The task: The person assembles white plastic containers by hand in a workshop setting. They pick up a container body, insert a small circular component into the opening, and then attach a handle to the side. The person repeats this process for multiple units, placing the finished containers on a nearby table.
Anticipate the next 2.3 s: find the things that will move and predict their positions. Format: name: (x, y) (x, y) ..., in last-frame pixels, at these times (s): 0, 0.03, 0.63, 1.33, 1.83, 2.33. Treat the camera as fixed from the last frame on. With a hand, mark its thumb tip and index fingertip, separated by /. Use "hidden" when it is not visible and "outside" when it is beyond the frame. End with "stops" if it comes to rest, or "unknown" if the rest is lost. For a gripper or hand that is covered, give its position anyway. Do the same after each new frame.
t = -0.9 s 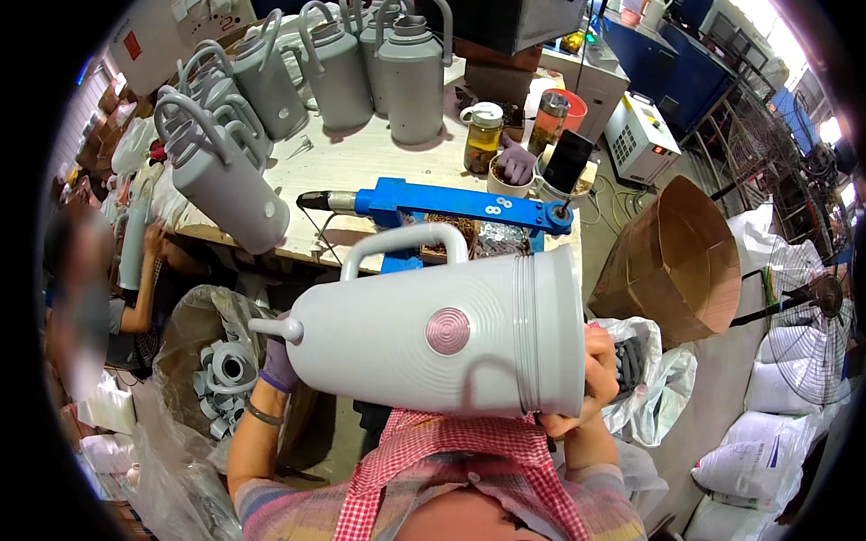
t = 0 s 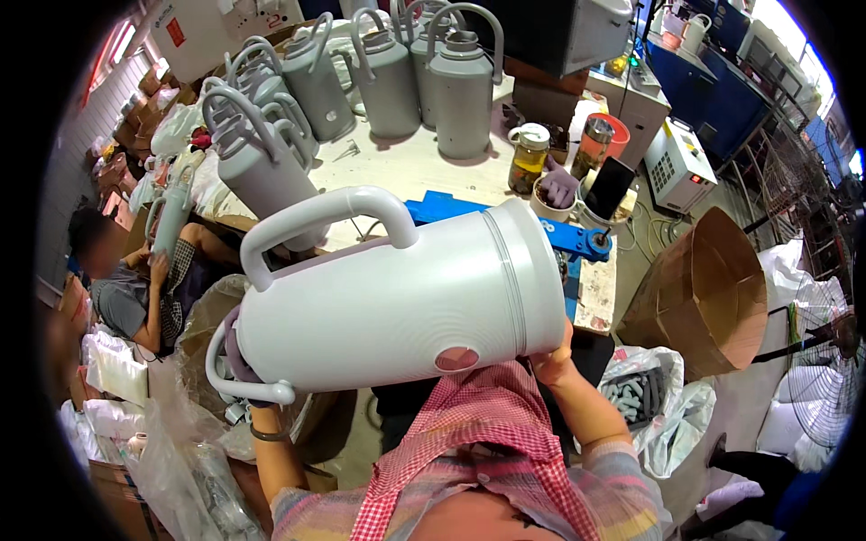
white plastic container with handles: (399, 304) (395, 302) (381, 300) (221, 301) (262, 215) (289, 167)
left hand: (235, 343)/(219, 317) (233, 344)/(217, 319) (247, 353)/(233, 332) (162, 329)/(137, 291) (234, 167)/(227, 153) (270, 104)/(257, 100)
right hand: (551, 356)/(518, 291) (546, 349)/(516, 286) (488, 331)/(493, 282) (345, 248)/(351, 239) (367, 145)/(373, 122) (452, 52)/(473, 45)

